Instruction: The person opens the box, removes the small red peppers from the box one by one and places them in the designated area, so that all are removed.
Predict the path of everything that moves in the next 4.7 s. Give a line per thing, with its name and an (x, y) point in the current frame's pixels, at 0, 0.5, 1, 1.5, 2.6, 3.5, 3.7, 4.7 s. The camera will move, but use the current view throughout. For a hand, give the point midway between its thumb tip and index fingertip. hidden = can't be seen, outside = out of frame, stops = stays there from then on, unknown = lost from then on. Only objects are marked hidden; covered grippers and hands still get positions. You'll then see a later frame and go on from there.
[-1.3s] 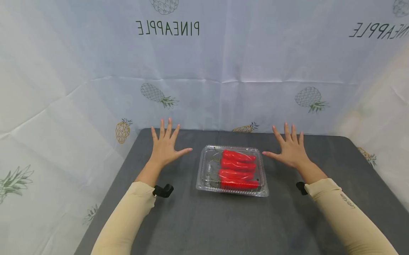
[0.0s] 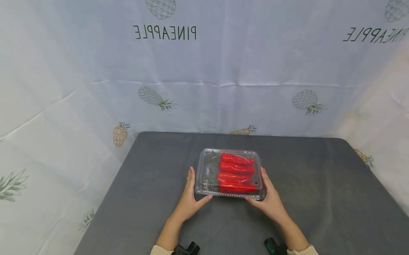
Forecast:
left hand: (202, 183) (203, 184) (202, 184) (202, 185) (201, 185) (199, 184) (199, 185) (193, 184)
right hand: (254, 184) (254, 185) (257, 186) (258, 187) (259, 188) stops

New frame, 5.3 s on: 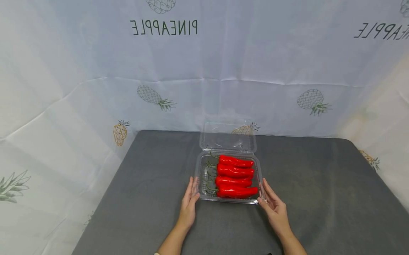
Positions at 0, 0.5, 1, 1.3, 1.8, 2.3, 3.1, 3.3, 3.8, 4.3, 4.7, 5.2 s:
small red pepper: (235, 161) (235, 161) (235, 161) (235, 161) (235, 161) (230, 161) (230, 162) (230, 160) (234, 156) (242, 149) (252, 145) (273, 138)
right hand: (262, 193) (262, 191) (257, 165) (244, 158) (236, 162) (232, 164) (232, 162) (232, 161) (235, 157) (240, 150) (252, 143) (275, 131)

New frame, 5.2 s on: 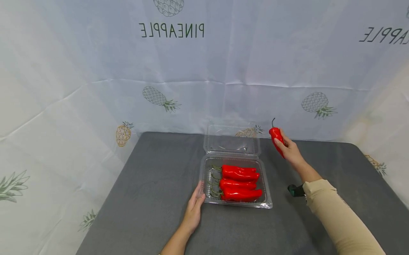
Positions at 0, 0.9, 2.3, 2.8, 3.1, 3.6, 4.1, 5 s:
small red pepper: (278, 140) (271, 144) (268, 150) stops
right hand: (280, 134) (276, 139) (272, 149) (274, 149) (277, 148) (265, 148) (249, 157) (236, 175)

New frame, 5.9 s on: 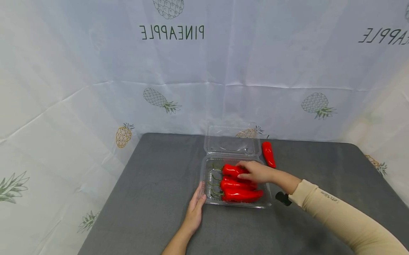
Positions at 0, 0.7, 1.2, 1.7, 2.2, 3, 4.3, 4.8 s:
small red pepper: (238, 172) (246, 166) (259, 154) (271, 149) (278, 148) (281, 151) (283, 153) (284, 155)
right hand: (237, 175) (243, 163) (258, 151) (273, 143) (282, 142) (287, 146) (290, 150) (292, 151)

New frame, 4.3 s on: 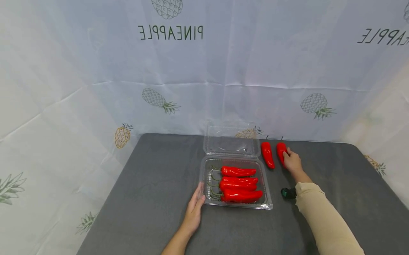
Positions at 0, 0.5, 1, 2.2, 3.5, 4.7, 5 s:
right hand: (289, 150) (291, 152) (293, 151) (276, 153) (238, 186) (234, 188) (234, 184)

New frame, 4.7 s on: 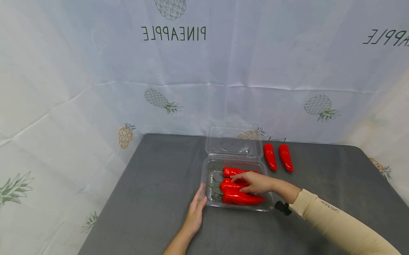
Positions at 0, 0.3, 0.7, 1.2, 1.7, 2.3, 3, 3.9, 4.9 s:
small red pepper: (237, 188) (238, 184) (238, 179) (241, 176) (250, 174) (260, 168) (270, 161) (298, 152) hidden
right hand: (236, 190) (236, 185) (237, 181) (243, 177) (242, 169) (256, 163) (271, 155) (302, 145) unknown

